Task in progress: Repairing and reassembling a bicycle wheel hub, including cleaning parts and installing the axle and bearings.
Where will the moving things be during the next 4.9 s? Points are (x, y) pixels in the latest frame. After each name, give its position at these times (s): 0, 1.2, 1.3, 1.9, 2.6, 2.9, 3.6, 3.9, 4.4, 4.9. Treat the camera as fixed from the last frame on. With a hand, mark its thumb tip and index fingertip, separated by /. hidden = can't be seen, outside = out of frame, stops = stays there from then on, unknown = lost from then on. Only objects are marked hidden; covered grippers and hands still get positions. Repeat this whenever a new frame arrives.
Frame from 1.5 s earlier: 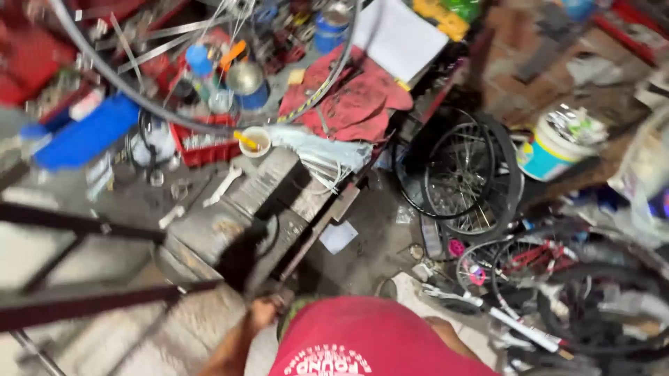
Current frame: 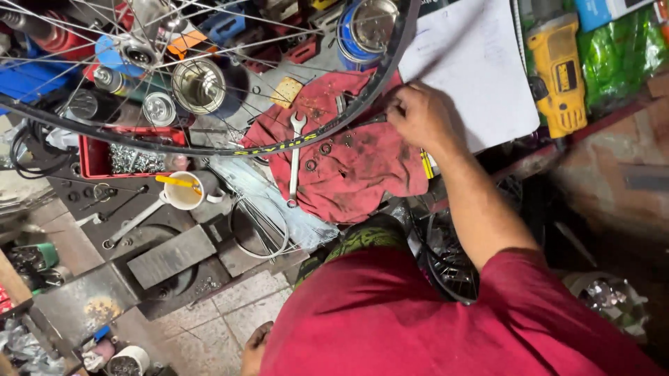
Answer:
dark threaded hub axle: (373, 119) (374, 154) (375, 155) (383, 148) (384, 142) (385, 143) (400, 134) (391, 146) (358, 201) (320, 257)
left hand: (271, 330)/(274, 325) (348, 188)/(341, 168) (354, 179)/(347, 161) (342, 159)/(344, 148) (373, 156)/(360, 139) (359, 165)/(347, 144) (341, 181)/(344, 179) (342, 187)/(347, 180) (317, 230)/(317, 213) (291, 294)/(300, 292)
right hand: (389, 108)/(390, 107) (395, 155)/(395, 137) (396, 157)/(397, 140) (404, 151)/(404, 134) (406, 147)/(404, 137) (409, 146)/(406, 141) (423, 143)/(422, 146) (418, 153)/(413, 151) (394, 200)/(394, 174) (351, 238)/(349, 206)

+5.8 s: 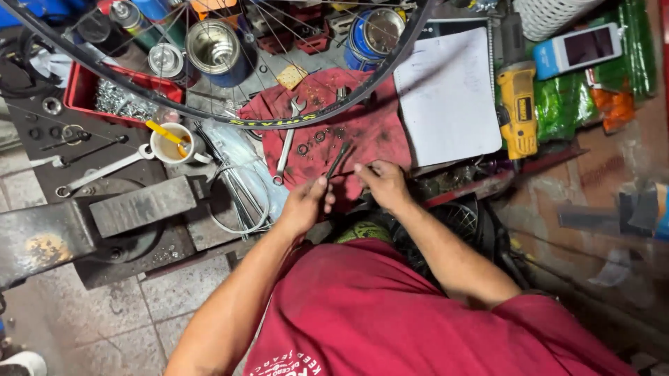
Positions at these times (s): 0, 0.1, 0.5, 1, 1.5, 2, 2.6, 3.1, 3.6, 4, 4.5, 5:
dark threaded hub axle: (336, 165) (344, 160) (346, 165) (348, 156) (349, 163) (349, 160) (350, 166) (342, 158) (345, 163) (347, 157) (350, 164) (351, 158)
left hand: (324, 179)/(334, 191) (335, 174)/(344, 186) (345, 174)/(347, 189) (342, 173)/(350, 186) (345, 173)/(352, 189) (344, 167)/(349, 186) (348, 174)/(353, 191) (332, 167)/(341, 186) (346, 177)/(334, 182) (344, 169)/(349, 191) (345, 170)/(350, 188) (351, 170)/(352, 192)
right hand: (356, 166)/(359, 171) (352, 168)/(356, 161) (347, 154)/(356, 140) (356, 143)/(358, 145) (351, 146)/(364, 148) (351, 144)/(359, 149) (349, 147)/(359, 151) (357, 147)/(366, 150) (352, 148)/(362, 144) stops

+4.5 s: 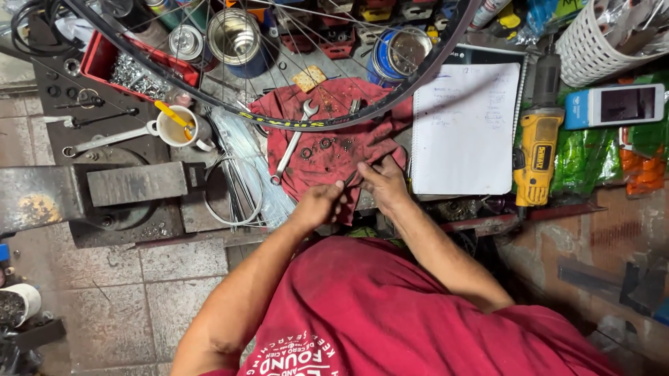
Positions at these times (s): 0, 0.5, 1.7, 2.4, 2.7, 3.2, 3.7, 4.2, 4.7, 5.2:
dark threaded hub axle: (350, 178) (352, 171) (239, 253) (304, 208) (331, 191) (333, 186) (336, 189) (333, 189) (318, 189) (253, 237)
left hand: (342, 183)/(344, 202) (348, 184)/(345, 206) (225, 261)/(233, 289) (298, 220)/(299, 240) (325, 203)/(329, 224) (326, 201)/(317, 206) (333, 204)/(337, 215) (328, 204)/(332, 214) (313, 214)/(312, 220) (232, 247)/(230, 238)
right hand: (358, 164)/(368, 153) (360, 160)/(368, 154) (282, 236)/(277, 213) (348, 197)/(353, 192) (338, 187)/(344, 181) (335, 172)/(343, 169) (338, 176)/(343, 168) (336, 176)/(343, 170) (353, 204)/(357, 192) (302, 219)/(295, 203)

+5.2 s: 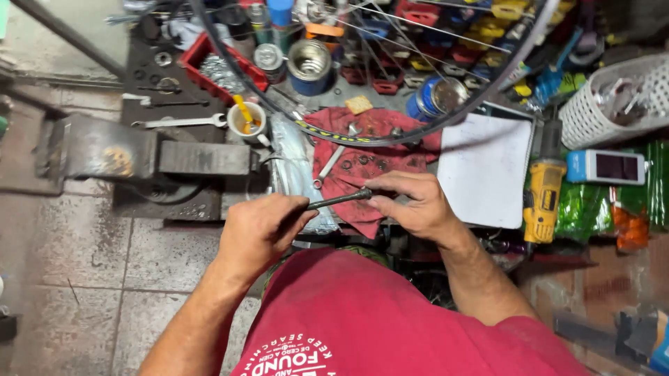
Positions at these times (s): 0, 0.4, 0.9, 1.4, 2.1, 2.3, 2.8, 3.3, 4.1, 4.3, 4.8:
dark threaded hub axle: (339, 200) (262, 238) (185, 277) (207, 284) (330, 206) (367, 187) (375, 190) (375, 190) hidden hidden hidden
left hand: (308, 212)/(308, 205) (245, 257)/(240, 249) (164, 296)/(159, 292) (178, 299)/(175, 302) (306, 210)/(307, 217) (351, 192)/(349, 199) (371, 224)/(372, 217) (371, 196)/(373, 196) (138, 349)/(133, 340) outside outside
right hand: (372, 199)/(367, 185) (310, 220)/(305, 207) (249, 251)/(253, 250) (265, 250)/(272, 265) (394, 207)/(388, 190) (392, 212)/(388, 196) (398, 216)/(396, 196) (399, 210)/(398, 192) (210, 277)/(204, 254) (154, 306)/(142, 289) (36, 366)/(32, 353)

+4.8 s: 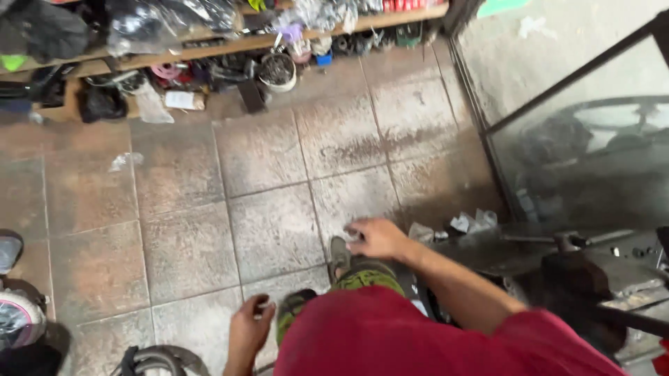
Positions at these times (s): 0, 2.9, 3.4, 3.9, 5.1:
metal bicycle hub: hidden (374, 23) outside (373, 30) (301, 304)
left hand: (273, 305)/(268, 299) (377, 29)/(379, 26) outside (367, 28)/(379, 24) (290, 306)/(312, 306)
right hand: (348, 247)/(346, 229) (355, 122)/(356, 129) (388, 6)/(396, 6) (372, 52)/(372, 52) (271, 322)/(273, 319)

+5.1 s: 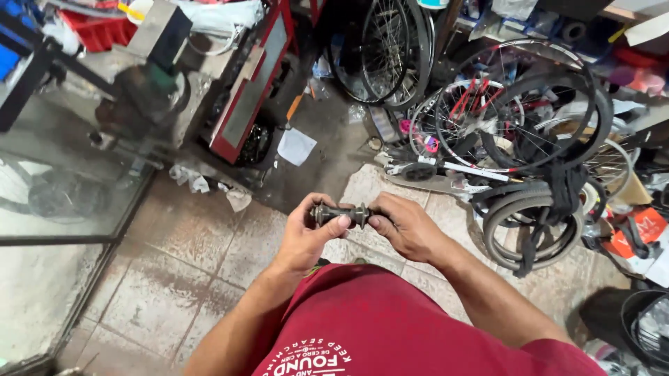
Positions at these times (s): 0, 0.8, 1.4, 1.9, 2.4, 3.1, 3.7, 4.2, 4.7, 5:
metal bicycle hub: (341, 214) (330, 26) outside outside outside outside outside (176, 18) (213, 19) outside
silver combination wrench: hidden outside outside outside outside outside outside (195, 21) (210, 36) outside
left hand: (350, 219)/(336, 206) (331, 13)/outside outside outside outside/(227, 12) outside outside (211, 30)/(206, 42) (232, 36)/(236, 46) outside
right hand: (370, 218)/(371, 218) (347, 37)/(341, 49) outside outside outside outside outside (172, 7)/(163, 17) outside unknown

